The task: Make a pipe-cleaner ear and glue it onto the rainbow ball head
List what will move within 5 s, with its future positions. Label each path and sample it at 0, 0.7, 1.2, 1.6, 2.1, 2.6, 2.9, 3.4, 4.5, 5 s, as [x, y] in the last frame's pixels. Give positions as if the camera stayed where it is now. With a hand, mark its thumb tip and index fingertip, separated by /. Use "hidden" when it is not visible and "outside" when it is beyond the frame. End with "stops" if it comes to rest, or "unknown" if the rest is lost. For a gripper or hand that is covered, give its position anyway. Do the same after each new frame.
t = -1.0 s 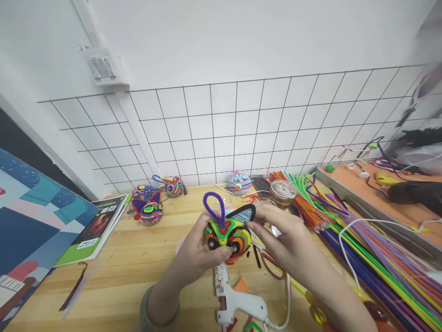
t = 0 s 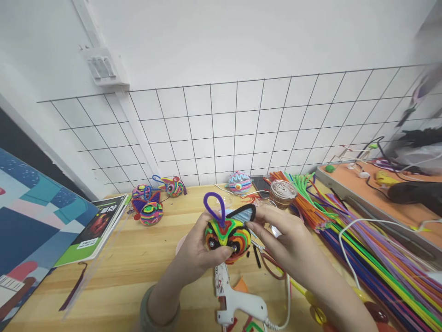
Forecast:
light blue pipe-cleaner ear with black rim: [243, 214] [243, 214] [244, 214] [243, 214] [243, 213] [243, 213] [243, 213] [242, 212] [261, 250] [261, 251]
left hand: [231, 249]/[226, 217] [232, 249]/[228, 216] [232, 249]/[227, 215] [232, 249]/[226, 216] [232, 248]/[227, 214] [232, 246]/[227, 214] [233, 246]/[228, 215] [232, 246]/[227, 217] [232, 272]/[229, 249] unknown
right hand: [252, 224]/[246, 228] [252, 224]/[248, 229] [251, 224]/[247, 229] [251, 223]/[246, 227] [250, 224]/[248, 227] [251, 223]/[246, 226] [250, 222]/[246, 225] [251, 222]/[244, 224] [269, 239]/[248, 245] [270, 237]/[249, 244]

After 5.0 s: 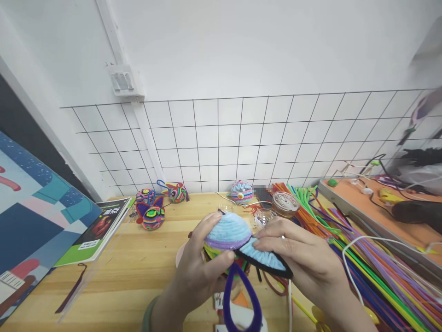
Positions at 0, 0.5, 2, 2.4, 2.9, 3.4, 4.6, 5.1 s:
light blue pipe-cleaner ear with black rim: [263, 258] [249, 224] [245, 222] stops
right hand: [272, 246]/[252, 251] [253, 229]/[252, 238] [251, 229]/[257, 239] [251, 228]/[240, 226] [251, 229]/[238, 224] [251, 229]/[236, 220] [252, 229]/[237, 223] [253, 230]/[237, 224]

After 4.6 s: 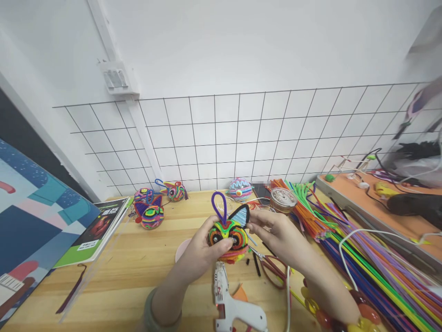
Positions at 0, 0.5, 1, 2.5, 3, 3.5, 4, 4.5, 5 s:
rainbow pipe-cleaner ball head with purple loop: [228, 242] [228, 242] [227, 242] [213, 237] [213, 237] [219, 246] [226, 253] stops
light blue pipe-cleaner ear with black rim: [240, 217] [240, 217] [240, 217] [219, 205] [218, 205] [227, 213] [240, 222] stops
left hand: [232, 240]/[231, 220] [232, 240]/[231, 219] [231, 243]/[230, 223] [202, 231]/[208, 208] [201, 232]/[207, 210] [210, 245]/[216, 216] [224, 257]/[225, 223] [227, 257]/[227, 222] [228, 256]/[228, 221]

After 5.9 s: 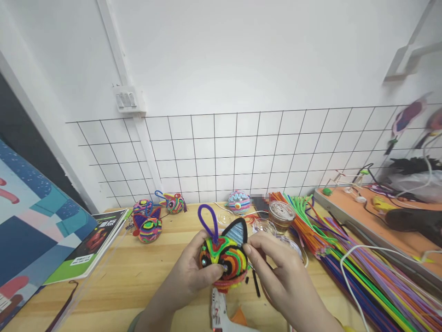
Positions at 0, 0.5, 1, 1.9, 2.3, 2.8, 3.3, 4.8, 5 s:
right hand: [249, 248]/[252, 264] [249, 246]/[250, 261] [248, 243]/[252, 260] [247, 241]/[251, 260] [246, 241]/[249, 257] stops

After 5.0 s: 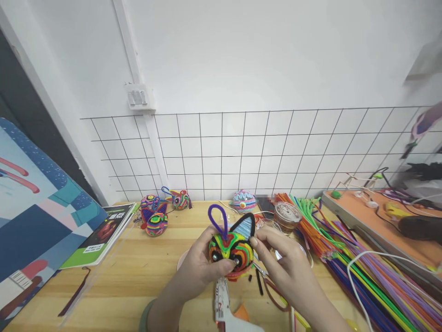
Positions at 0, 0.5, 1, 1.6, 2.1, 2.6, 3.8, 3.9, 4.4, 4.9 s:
right hand: [254, 240]/[254, 254] [254, 240]/[253, 253] [254, 239]/[254, 253] [255, 238]/[258, 254] [255, 240]/[260, 255] [255, 241]/[263, 258] [257, 241]/[266, 261] stops

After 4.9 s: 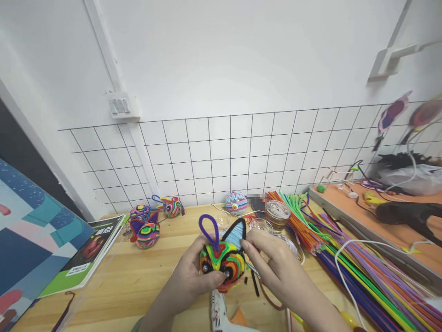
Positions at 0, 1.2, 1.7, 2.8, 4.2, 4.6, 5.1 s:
left hand: [225, 274]/[225, 238] [225, 274]/[224, 238] [226, 275]/[225, 238] [226, 277]/[225, 237] [220, 272]/[221, 236] [211, 260]/[216, 240] [215, 254]/[217, 241]
right hand: [245, 243]/[256, 262] [244, 243]/[254, 261] [246, 244]/[256, 263] [245, 245]/[258, 265] [242, 245]/[251, 262] [242, 248]/[247, 264] [240, 248]/[246, 262]

